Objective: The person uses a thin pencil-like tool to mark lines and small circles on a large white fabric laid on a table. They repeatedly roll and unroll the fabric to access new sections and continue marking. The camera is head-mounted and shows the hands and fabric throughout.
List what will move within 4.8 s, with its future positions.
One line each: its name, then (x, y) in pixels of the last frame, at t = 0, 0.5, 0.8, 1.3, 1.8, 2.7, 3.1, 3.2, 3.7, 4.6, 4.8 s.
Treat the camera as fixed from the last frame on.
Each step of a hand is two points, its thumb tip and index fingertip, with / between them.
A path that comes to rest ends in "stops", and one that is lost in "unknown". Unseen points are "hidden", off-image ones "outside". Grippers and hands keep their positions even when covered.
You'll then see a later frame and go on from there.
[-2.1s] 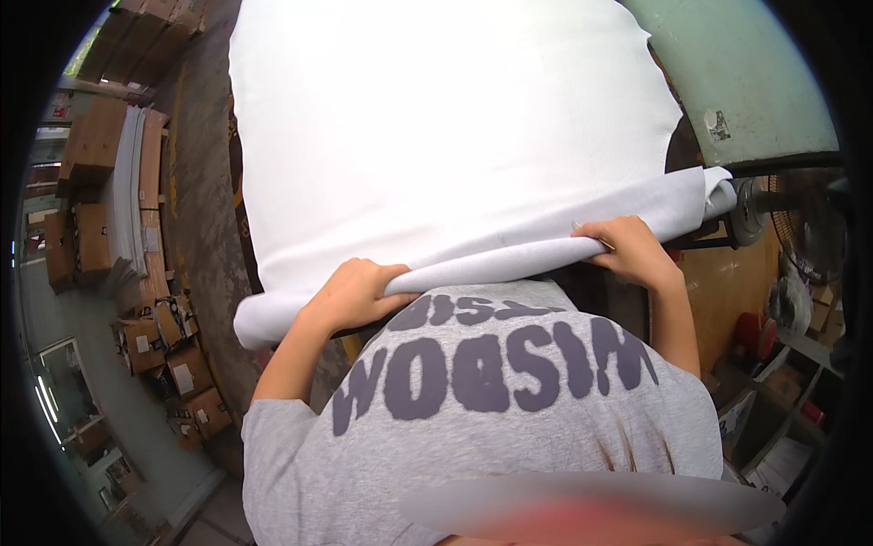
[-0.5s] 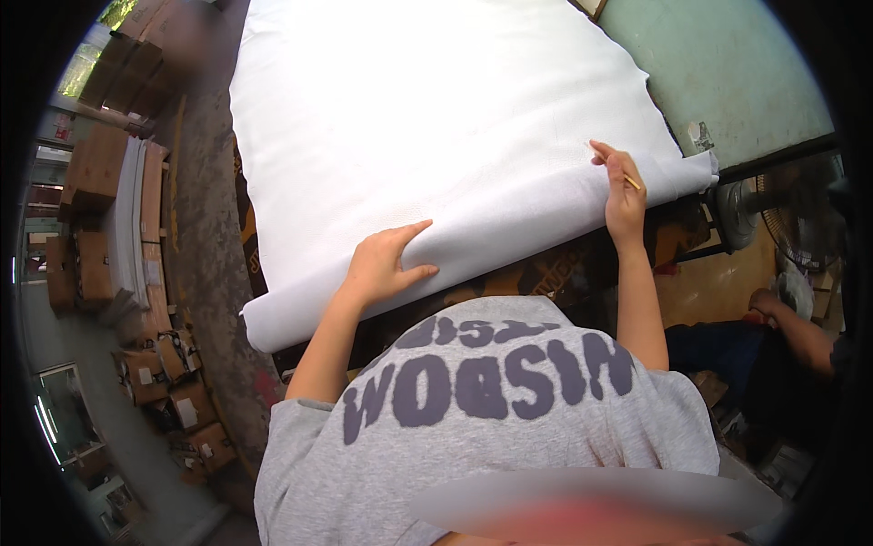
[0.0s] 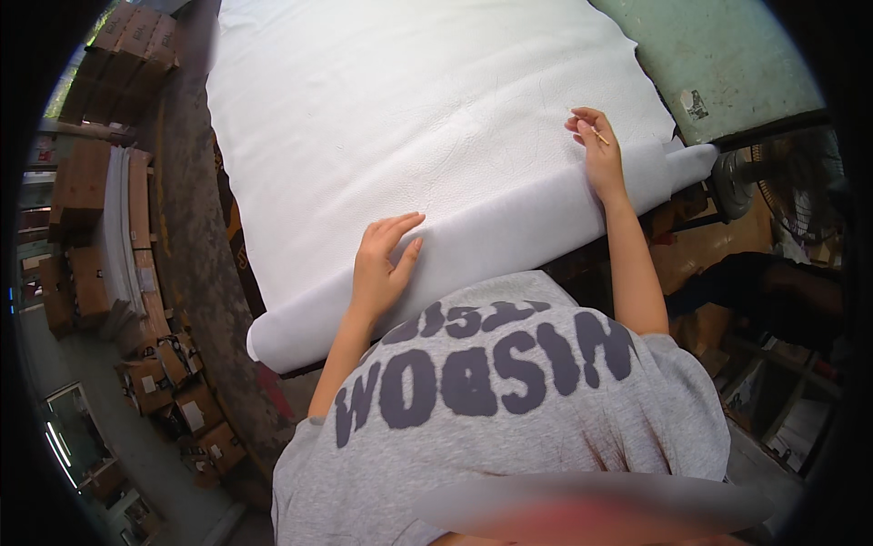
large white fabric sheet: (436, 143) (457, 160) (453, 162) (442, 182) (403, 150) (395, 117) (382, 174) (387, 165) (381, 156) (320, 161) (320, 161)
thin gold marking pen: (596, 132) (634, 229) (630, 197) (608, 196) (524, 187) (527, 160) (549, 167) (519, 166) (404, 174) (262, 200) (260, 195)
left hand: (423, 251)/(422, 224) (482, 310)/(466, 290) (483, 308)/(467, 293) (470, 280)/(457, 268) (440, 302)/(433, 246) (445, 236)/(438, 208) (461, 233)/(439, 222) (451, 217)/(430, 214) (493, 201)/(477, 182) unknown
right hand: (583, 124)/(575, 116) (610, 237)/(610, 229) (611, 193)/(599, 184) (585, 184)/(569, 165) (540, 253)/(516, 206) (551, 195)/(526, 171) (546, 198)/(537, 173) (531, 181)/(528, 158) (517, 137)/(498, 129) (256, 211)/(262, 213) (255, 210)/(261, 210)

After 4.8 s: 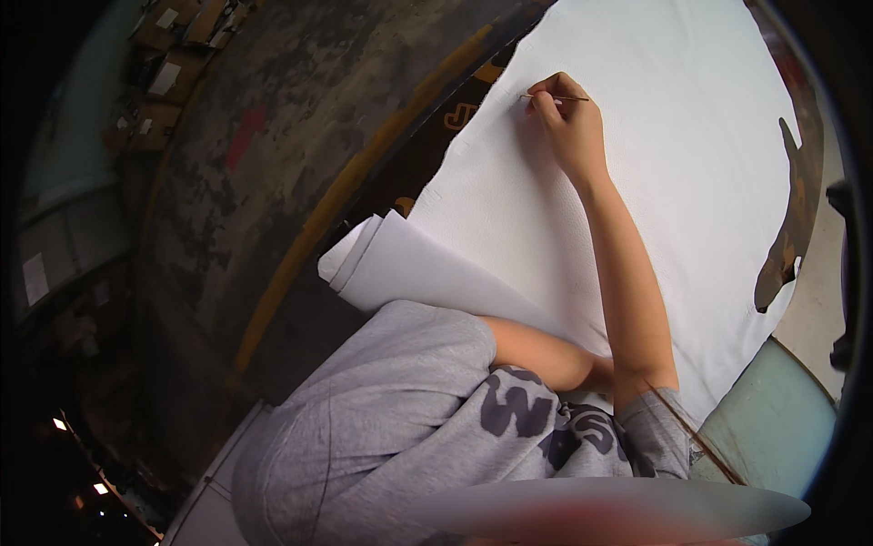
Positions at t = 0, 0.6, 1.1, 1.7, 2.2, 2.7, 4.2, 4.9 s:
thin gold marking pen: (557, 97) (520, 158) (652, 144) (645, 151) (650, 149) (648, 143) (756, 204) (750, 233)
right hand: (532, 95)/(530, 100) (500, 155)/(505, 152) (631, 126)/(623, 133) (633, 139)/(630, 147) (635, 136)/(632, 144) (636, 136)/(634, 146) (756, 198)/(749, 195) (756, 225)/(741, 217)

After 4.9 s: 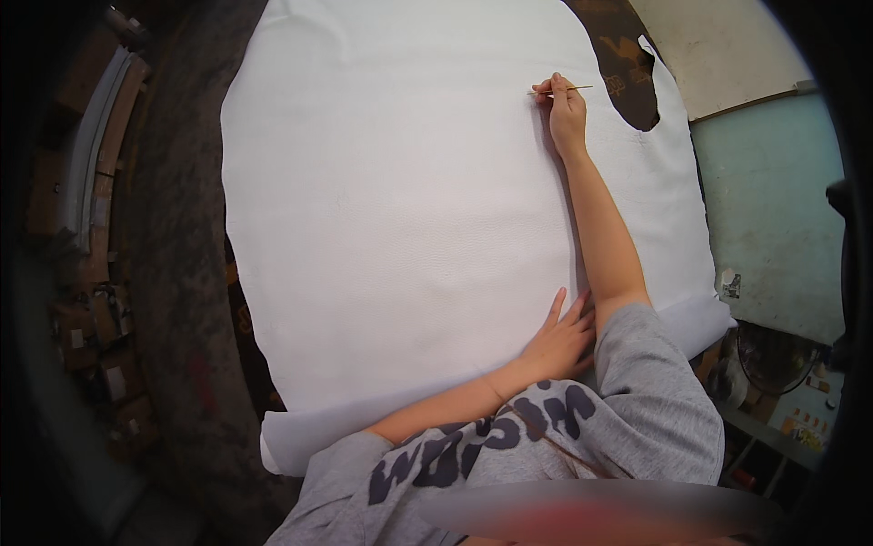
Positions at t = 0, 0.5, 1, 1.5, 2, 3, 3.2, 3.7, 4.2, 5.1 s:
large white fabric sheet: (443, 191) (443, 191) (443, 191) (443, 191) (465, 201) (463, 119) (465, 107) (498, 187) (507, 220) (437, 232)
thin gold marking pen: (562, 89) (562, 102) (466, 110) (415, 61) (601, 279) hidden hidden hidden hidden (484, 172)
left hand: (593, 357)/(601, 324) (596, 356)/(604, 321) (595, 352)/(598, 319) (601, 353)/(599, 314) (584, 353)/(590, 326) (474, 352)/(491, 307) (449, 319)/(473, 275) (494, 418)/(497, 384) (518, 368)/(528, 335) (615, 360)/(622, 341)
right hand: (558, 75)/(541, 87) (556, 89)/(547, 110) (456, 96)/(438, 108) (400, 56)/(398, 71) (579, 269)/(571, 246) (598, 292)/(626, 260) (571, 305)/(593, 259) (616, 387)/(625, 359) (630, 319)/(638, 301) (469, 177)/(470, 177)

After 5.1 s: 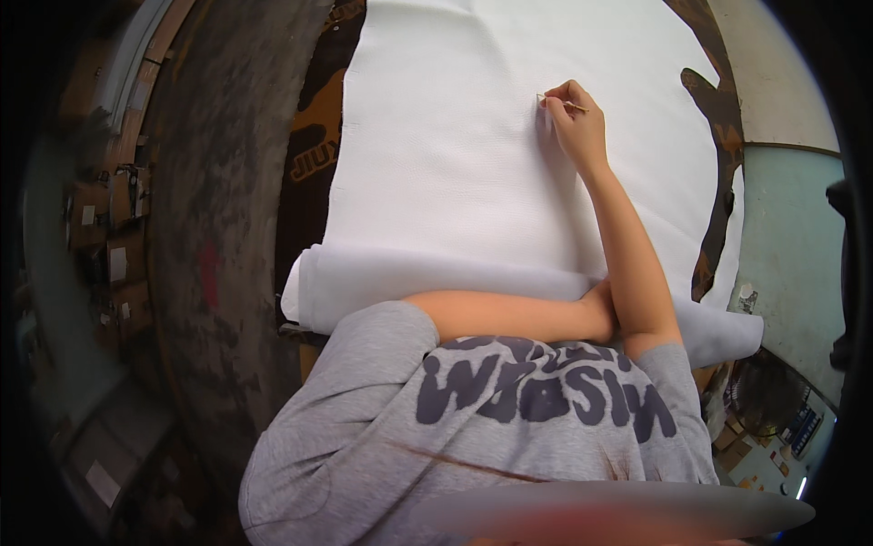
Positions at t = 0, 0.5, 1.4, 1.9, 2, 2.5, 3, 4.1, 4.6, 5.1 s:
thin gold marking pen: (563, 102) (425, 111) (382, 190) (419, 120) (463, 90) (439, 118) (502, 27) (439, 50) (489, 63) (466, 39)
left hand: (637, 318)/(646, 304) (644, 325)/(658, 310) (654, 324)/(665, 306) (650, 330)/(662, 311) (652, 328)/(663, 309) (648, 333)/(660, 311) (658, 324)/(669, 297) (649, 329)/(660, 302) (654, 323)/(665, 300) (650, 321)/(660, 300)
right hand: (549, 101)/(549, 103) (409, 115)/(408, 115) (372, 194)/(370, 190) (404, 123)/(403, 125) (438, 89)/(435, 98) (418, 116)/(421, 116) (485, 24)/(481, 29) (427, 51)/(427, 52) (457, 64)/(461, 68) (439, 42)/(441, 49)

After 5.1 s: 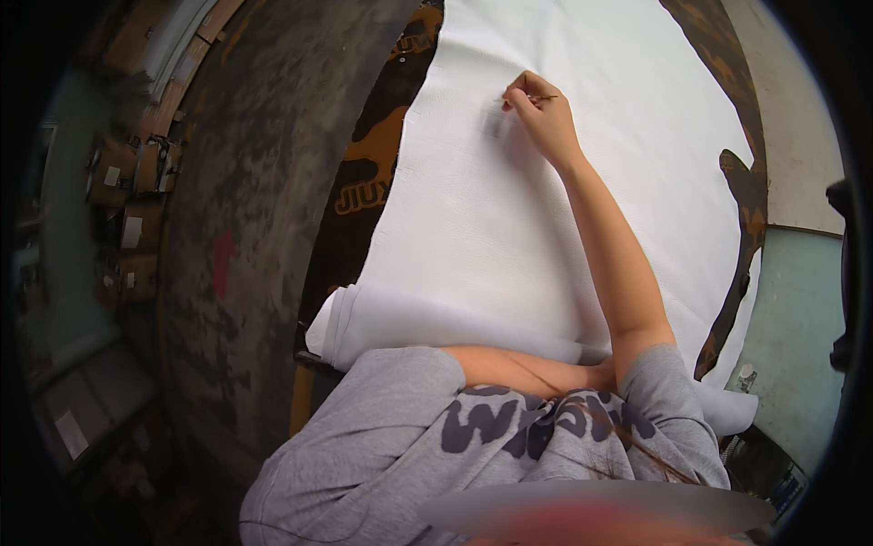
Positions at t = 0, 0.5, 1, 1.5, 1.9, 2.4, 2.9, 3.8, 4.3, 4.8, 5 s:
thin gold marking pen: (529, 98) (548, 85) (503, 44) (509, 8) (541, 12) (505, 48) (473, 107) (671, 120) (672, 123) (658, 126) (636, 112)
left hand: (652, 397)/(665, 378) (641, 392)/(654, 376) (645, 389)/(657, 376) (652, 380)/(663, 369) (653, 375)/(664, 364) (657, 373)/(667, 364) (650, 377)/(660, 370) (636, 380)/(643, 369) (634, 382)/(641, 370) (639, 379)/(644, 366) (640, 379)/(648, 363)
right hand: (503, 97)/(503, 103) (530, 75)/(529, 78) (499, 43)/(495, 46) (505, 7)/(499, 8) (533, 8)/(525, 10) (497, 45)/(485, 53) (460, 107)/(456, 111) (665, 114)/(658, 113) (663, 115)/(656, 117) (649, 116)/(640, 117) (632, 105)/(621, 101)

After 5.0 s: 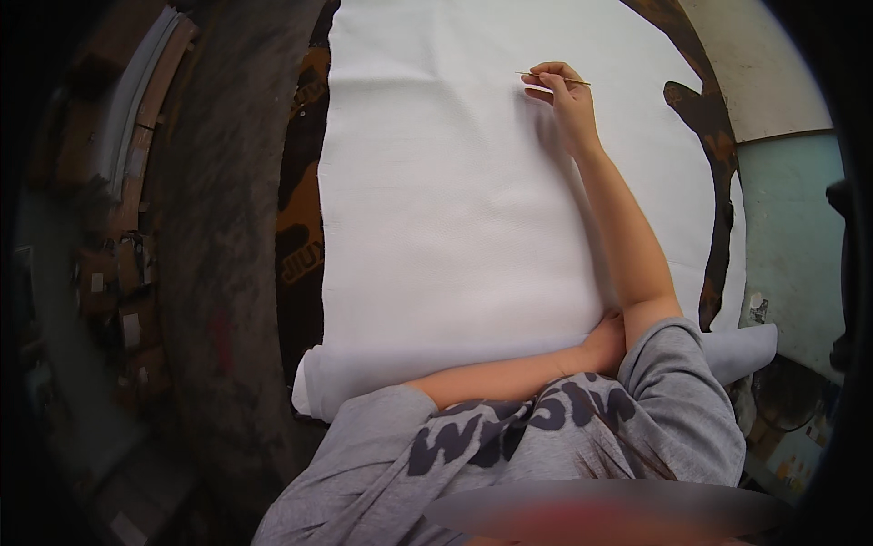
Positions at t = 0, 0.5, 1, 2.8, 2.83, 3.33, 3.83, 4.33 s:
thin gold marking pen: (554, 78) (558, 70) (515, 55) (472, 177) (474, 173) (447, 157) (609, 62) (616, 78)
left hand: (640, 349)/(646, 330) (647, 349)/(650, 315) (647, 353)/(652, 318) (653, 359)/(656, 332) (654, 361)/(656, 333) (643, 360)/(636, 332) (634, 359)/(640, 333) (634, 357)/(642, 335)
right hand: (547, 72)/(534, 72) (548, 65)/(535, 63) (506, 57)/(498, 58) (459, 177)/(450, 180) (459, 174)/(452, 177) (436, 163)/(433, 165) (598, 56)/(591, 57) (606, 70)/(599, 78)

